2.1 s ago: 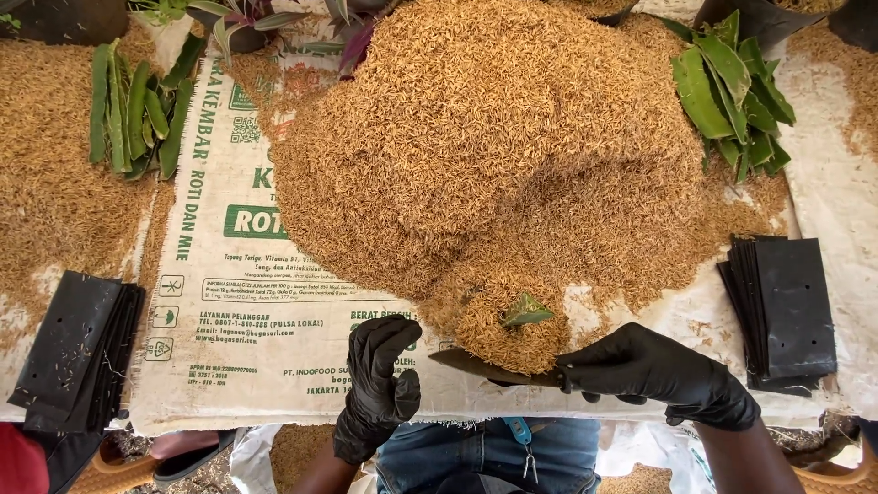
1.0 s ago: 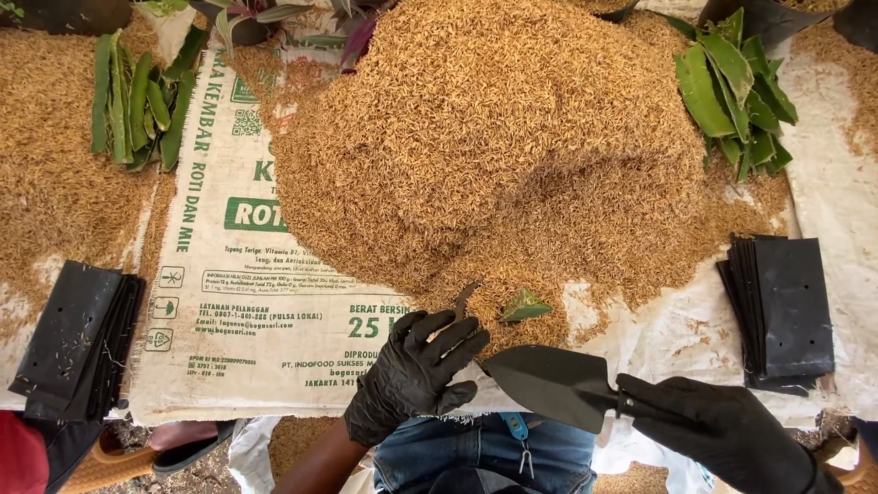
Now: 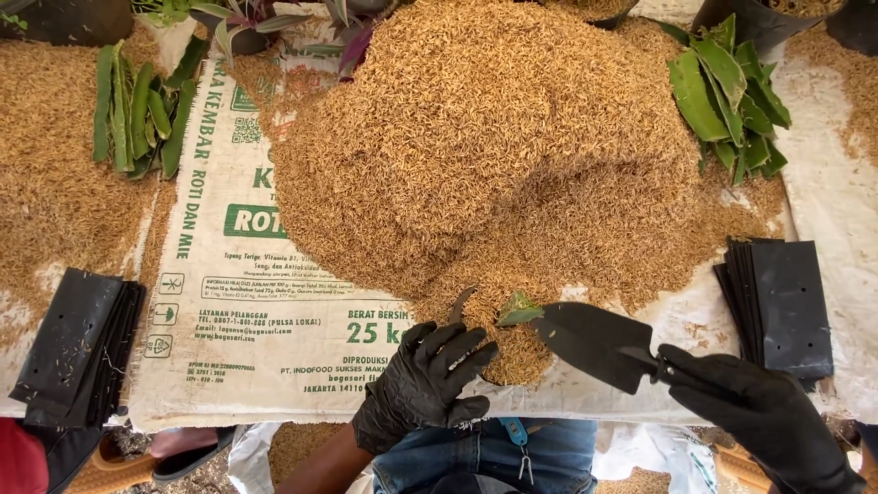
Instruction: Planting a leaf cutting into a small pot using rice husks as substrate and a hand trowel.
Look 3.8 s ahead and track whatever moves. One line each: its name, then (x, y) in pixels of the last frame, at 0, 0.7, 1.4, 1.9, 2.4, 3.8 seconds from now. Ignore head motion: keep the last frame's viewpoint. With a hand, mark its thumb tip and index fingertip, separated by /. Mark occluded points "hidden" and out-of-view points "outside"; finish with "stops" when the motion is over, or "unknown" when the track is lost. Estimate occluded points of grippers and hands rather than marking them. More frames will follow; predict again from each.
black hand trowel: (630, 357) (568, 287) (515, 278) (569, 291) (596, 330) (556, 384)
left hand: (486, 404)/(492, 347) (454, 375)/(453, 309) (465, 370)/(465, 307) (487, 365)/(488, 309) (487, 380)/(486, 323) (463, 396)/(463, 335)
right hand: (679, 400)/(671, 358) (617, 310)/(601, 272) (566, 296)/(542, 260) (614, 327)/(606, 287) (636, 373)/(629, 326) (605, 420)/(593, 380)

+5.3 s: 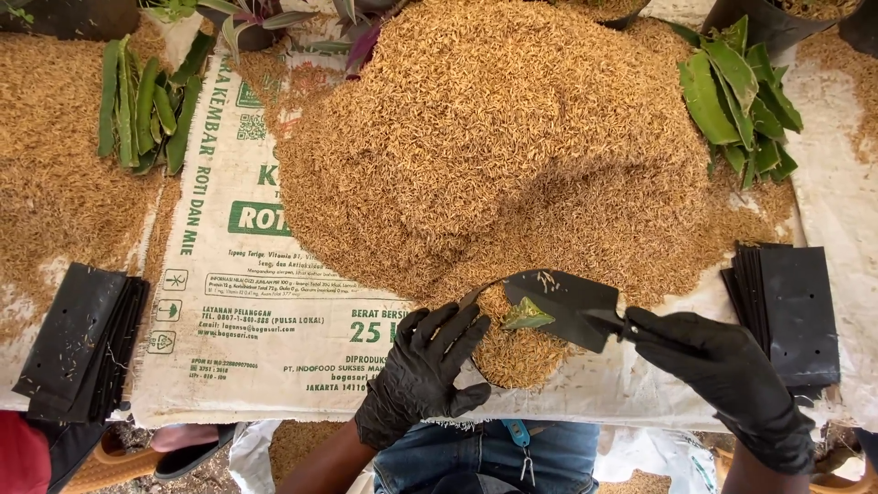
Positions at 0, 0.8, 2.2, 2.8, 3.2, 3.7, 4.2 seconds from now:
black hand trowel: (599, 317) (559, 288) (648, 384) (616, 307) (622, 306) (636, 385) (590, 408)
left hand: (489, 387)/(485, 321) (495, 379)/(492, 311) (493, 394)/(494, 357) (505, 388)/(502, 361) (499, 387)/(497, 361) (487, 402)/(484, 357) (461, 396)/(460, 342)
right hand: (644, 358)/(636, 315) (609, 313)/(591, 278) (693, 429)/(688, 384) (630, 336)/(633, 310) (644, 344)/(643, 309) (700, 425)/(680, 377) (651, 434)/(621, 393)

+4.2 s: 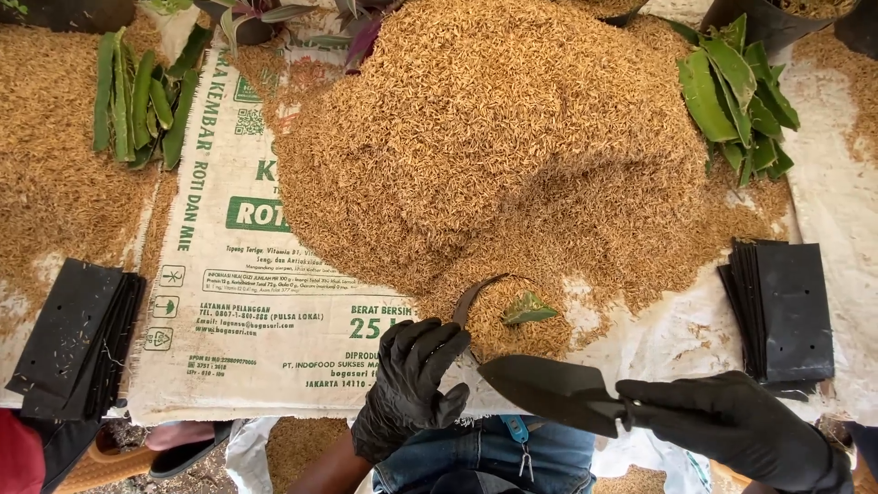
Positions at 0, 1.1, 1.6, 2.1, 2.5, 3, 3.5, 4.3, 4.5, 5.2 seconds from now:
black hand trowel: (590, 402) (607, 385) (607, 381) (611, 383) (610, 390) (622, 367) (606, 326) (607, 336) (619, 353) (587, 385)
left hand: (463, 391)/(462, 336) (490, 399)/(490, 344) (489, 389)/(488, 326) (503, 386)/(489, 303) (487, 421)/(494, 351) (505, 396)/(503, 318) (505, 382)/(486, 299) (511, 405)/(499, 330) (513, 400)/(492, 324) (507, 396)/(483, 315)
right hand: (652, 427)/(621, 388) (667, 421)/(646, 375) (666, 421)/(649, 377) (671, 419)/(652, 377) (669, 428)/(646, 385) (675, 413)/(663, 367) (649, 367)/(641, 323) (653, 378)/(643, 334) (664, 398)/(655, 352) (641, 421)/(626, 381)

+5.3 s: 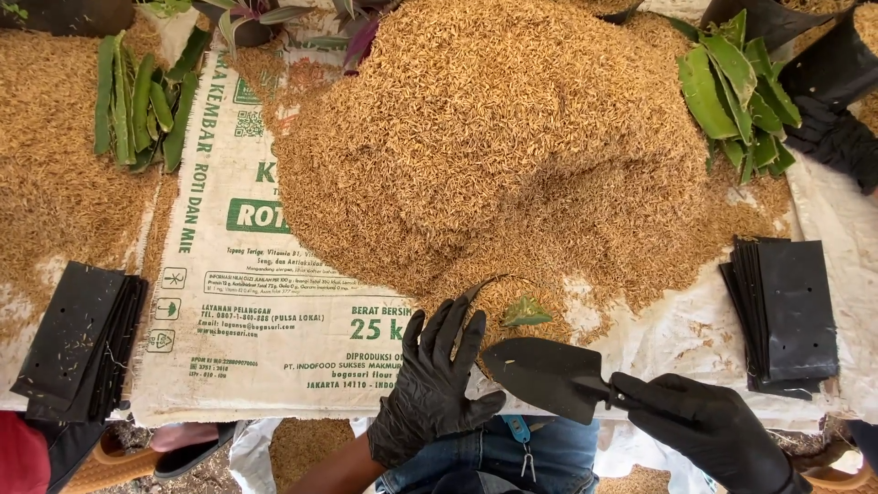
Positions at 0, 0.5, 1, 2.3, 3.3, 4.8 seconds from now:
black hand trowel: (582, 384) (614, 383) (639, 333) (592, 301) (589, 309) (623, 322)
left hand: (505, 398)/(482, 316) (506, 396)/(487, 319) (502, 386)/(483, 309) (508, 359)/(487, 279) (511, 363)/(493, 282) (461, 367)/(446, 288)
right hand: (637, 423)/(621, 381) (671, 426)/(658, 383) (669, 376)/(667, 340) (638, 345)/(633, 302) (629, 354)/(624, 312) (644, 361)/(649, 335)

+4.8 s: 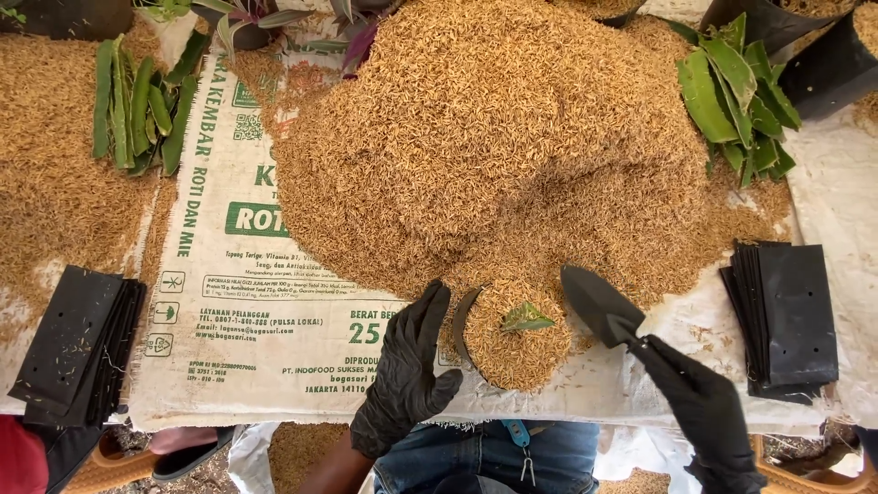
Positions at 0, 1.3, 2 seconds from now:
black hand trowel: (621, 327) (566, 330) (566, 330)
black polybag pot with husks and leaf cutting: (514, 336) (472, 334) (186, 300)
left hand: (459, 375)/(443, 295) (464, 388)/(406, 295) (260, 326)/(144, 324)
right hand: (643, 366)/(648, 339) (517, 370)/(521, 319) (214, 312)/(199, 230)

